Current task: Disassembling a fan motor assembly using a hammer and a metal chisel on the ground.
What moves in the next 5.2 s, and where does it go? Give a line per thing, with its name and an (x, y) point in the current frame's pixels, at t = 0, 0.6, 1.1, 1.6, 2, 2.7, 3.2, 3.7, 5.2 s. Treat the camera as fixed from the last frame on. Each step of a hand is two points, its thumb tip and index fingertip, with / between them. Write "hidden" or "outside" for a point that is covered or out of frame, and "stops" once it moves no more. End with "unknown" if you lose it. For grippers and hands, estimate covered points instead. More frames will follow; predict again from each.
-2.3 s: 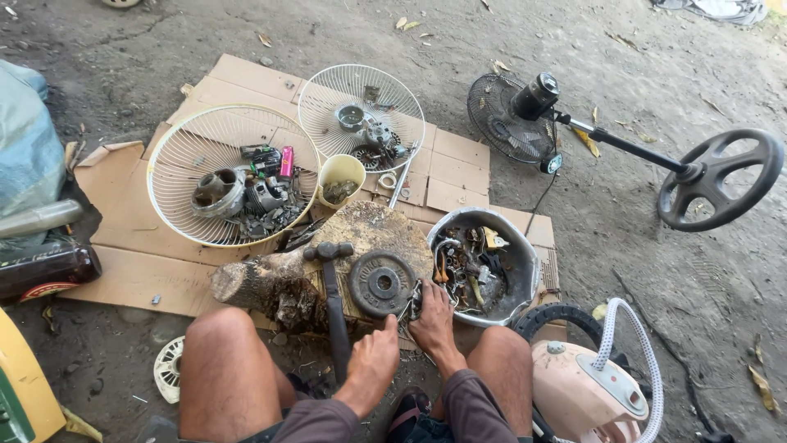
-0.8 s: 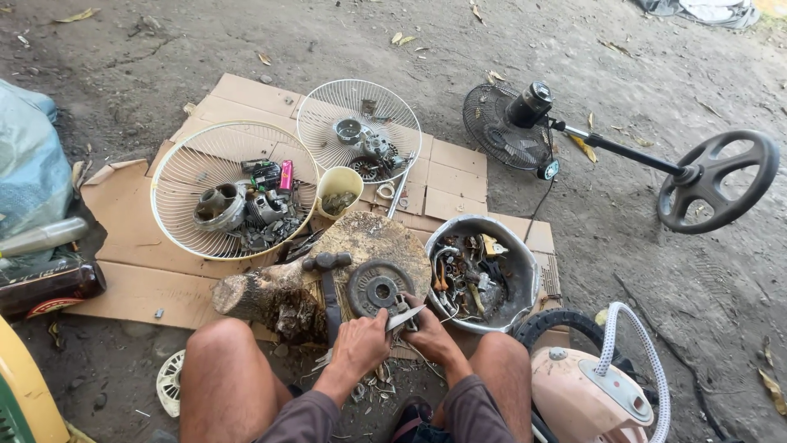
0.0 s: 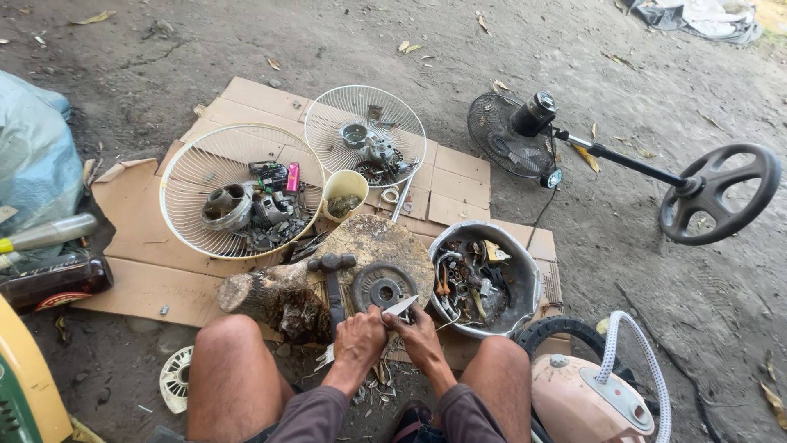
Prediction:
small metal motor part with wires: (406, 316) (419, 310) (420, 313) (416, 313) (417, 309) (401, 307) (395, 305) (395, 305) (414, 303)
left hand: (383, 316)/(374, 322) (388, 324)/(387, 323) (384, 332)/(383, 329) (381, 331)/(374, 334) (384, 331)/(377, 334) (391, 327)/(375, 327) (375, 312)/(365, 319) (377, 310)/(364, 315) (376, 323)/(372, 302)
right hand: (386, 318)/(400, 300) (392, 327)/(423, 284) (393, 334)/(420, 284) (395, 331)/(415, 288) (391, 324)/(424, 286) (393, 329)/(396, 287) (383, 320)/(400, 289) (382, 318)/(399, 291) (384, 313)/(421, 277)

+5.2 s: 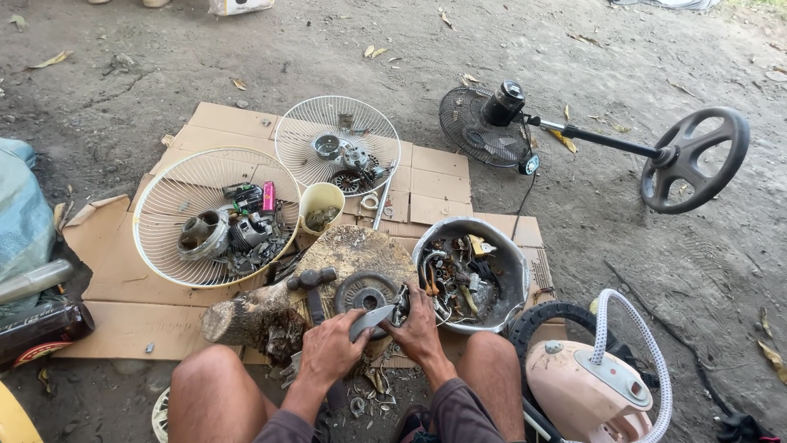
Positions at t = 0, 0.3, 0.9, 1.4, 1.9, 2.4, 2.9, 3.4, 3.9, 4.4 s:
steel knife blade: (364, 322) (359, 314) (356, 301) (373, 317) (374, 326) (369, 328) (372, 329) (364, 323) (361, 324) (360, 314)
small metal motor part with wires: (401, 306) (398, 306) (404, 305) (399, 316) (393, 327) (383, 323) (378, 324) (376, 330) (379, 327) (373, 329)
left hand: (366, 331)/(360, 310) (365, 325)/(355, 310) (352, 312)/(357, 303) (370, 325)/(367, 325) (372, 333)/(365, 334) (365, 336)/(362, 336) (366, 330)/(360, 340) (353, 325)/(347, 335) (354, 322)/(348, 335) (369, 325)/(366, 316)
right hand: (371, 321)/(406, 280) (371, 323)/(402, 280) (398, 324)/(395, 285) (386, 318)/(382, 313) (378, 333)/(375, 317) (378, 346)/(377, 301) (366, 339)/(374, 308) (358, 334)/(363, 327) (357, 335)/(382, 300) (361, 348)/(377, 300)

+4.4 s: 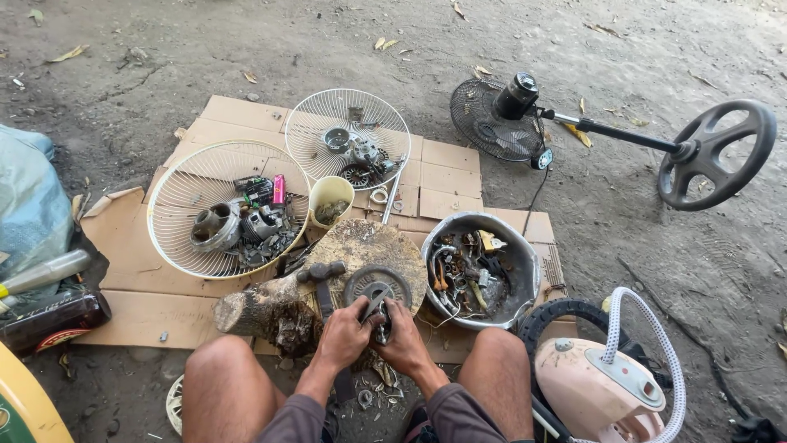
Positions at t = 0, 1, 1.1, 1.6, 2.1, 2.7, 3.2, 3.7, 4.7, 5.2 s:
steel knife blade: (369, 309) (374, 326) (374, 326) (373, 319) (338, 308) (341, 303) (370, 262) (359, 239) (358, 246) (358, 246)
ball-peen hammer: (326, 305) (326, 305) (326, 305) (326, 305) (326, 305) (326, 305) (326, 305) (326, 305) (364, 300) (361, 313)
small metal motor part with wires: (382, 324) (385, 318) (385, 318) (388, 317) (387, 321) (394, 307) (383, 304) stops
left hand: (378, 319)/(375, 310) (368, 330)/(360, 336) (367, 328)/(359, 332) (362, 320)/(359, 322) (349, 308)/(344, 305) (355, 306)/(348, 303) (364, 272)/(370, 258) (345, 267)/(350, 254) (364, 331)/(357, 316) (360, 342)/(358, 341)
right hand: (370, 343)/(386, 295) (372, 340)/(381, 297) (370, 339)/(381, 297) (367, 329)/(389, 294) (358, 344)/(382, 291) (393, 340)/(405, 282) (389, 331)/(390, 292) (388, 328)/(391, 291) (377, 326)/(394, 279) (376, 325)/(394, 281)

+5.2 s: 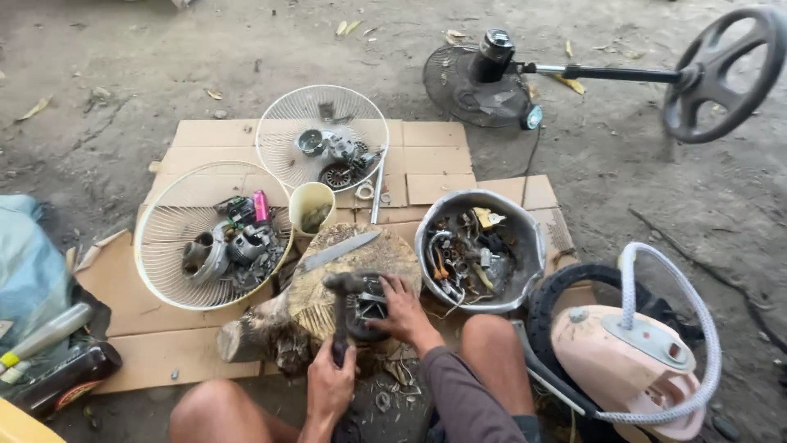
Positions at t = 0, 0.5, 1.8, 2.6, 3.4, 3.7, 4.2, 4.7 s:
ball-peen hammer: (339, 326) (340, 319) (307, 345) (294, 343) (320, 331) stops
left hand: (351, 350)/(351, 348) (348, 339)/(344, 330) (322, 354)/(329, 359) (322, 351)/(330, 358) (338, 343)/(335, 350) (333, 346)/(333, 355) stops
right hand: (371, 325)/(382, 277) (366, 324)/(374, 274) (367, 309)/(373, 262) (374, 334)/(368, 273) (381, 323)/(378, 277) (380, 324)/(378, 278) (383, 325)/(382, 275) (377, 324)/(384, 275)

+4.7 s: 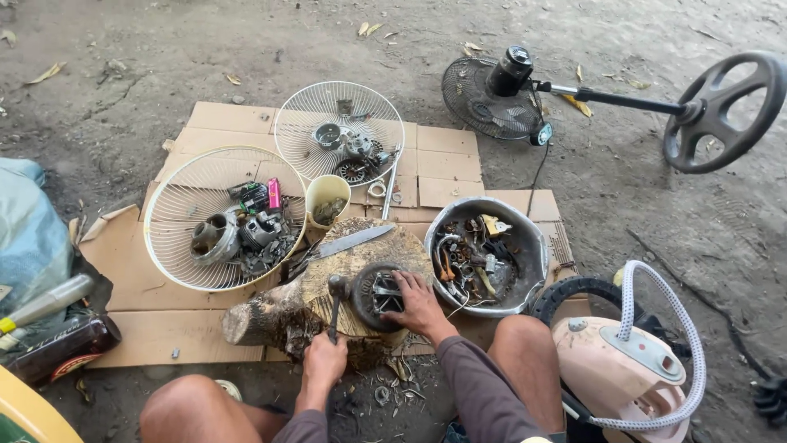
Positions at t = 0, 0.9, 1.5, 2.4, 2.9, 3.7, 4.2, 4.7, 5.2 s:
ball-peen hammer: (334, 320) (342, 311) (367, 284) (354, 310) (310, 299) (351, 309) (379, 293) (372, 283) (352, 329)
left hand: (339, 339)/(341, 347) (350, 326)/(348, 342) (381, 307)/(380, 297) (362, 325)/(361, 333) (387, 307)/(392, 305) (360, 328)/(359, 334) (385, 313)/(383, 317) (372, 304)/(374, 300) (360, 341)/(349, 353)

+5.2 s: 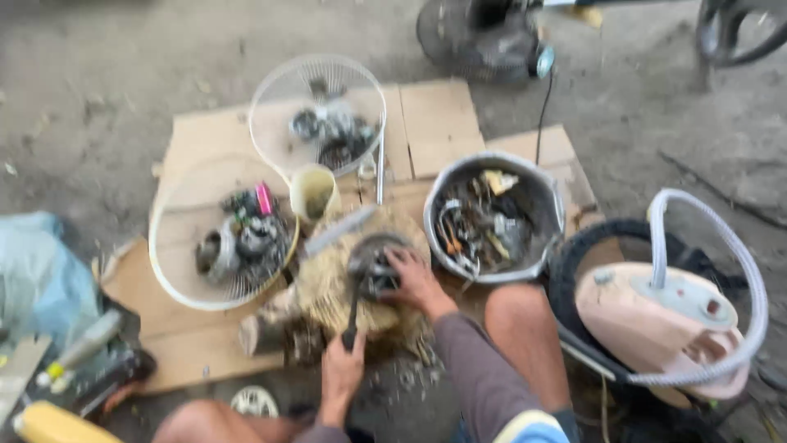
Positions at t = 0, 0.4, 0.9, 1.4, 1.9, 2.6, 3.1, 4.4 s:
ball-peen hammer: (353, 315) (342, 294) (242, 370) (340, 286) (325, 326) (324, 318) (329, 318) (341, 307)
small metal motor part with wires: (382, 272) (380, 266) (382, 261) (378, 249) (378, 245) (390, 273) stops
round iron weight plate: (379, 267) (379, 267) (379, 267) (379, 267) (368, 254) (366, 285) (383, 282) (383, 282)
left hand: (361, 326)/(355, 338) (359, 323)/(357, 326) (310, 313)/(287, 310) (353, 317)/(352, 327) (336, 335)/(342, 349) (334, 327)/(343, 339) (340, 327)/(351, 335) (355, 324)/(357, 332)
right hand: (381, 289)/(382, 240) (381, 292)/(388, 240) (382, 289)/(388, 240) (380, 281)/(386, 232) (377, 271)/(383, 218) (398, 305)/(394, 242) (391, 296)/(398, 245) (391, 303)/(394, 251)

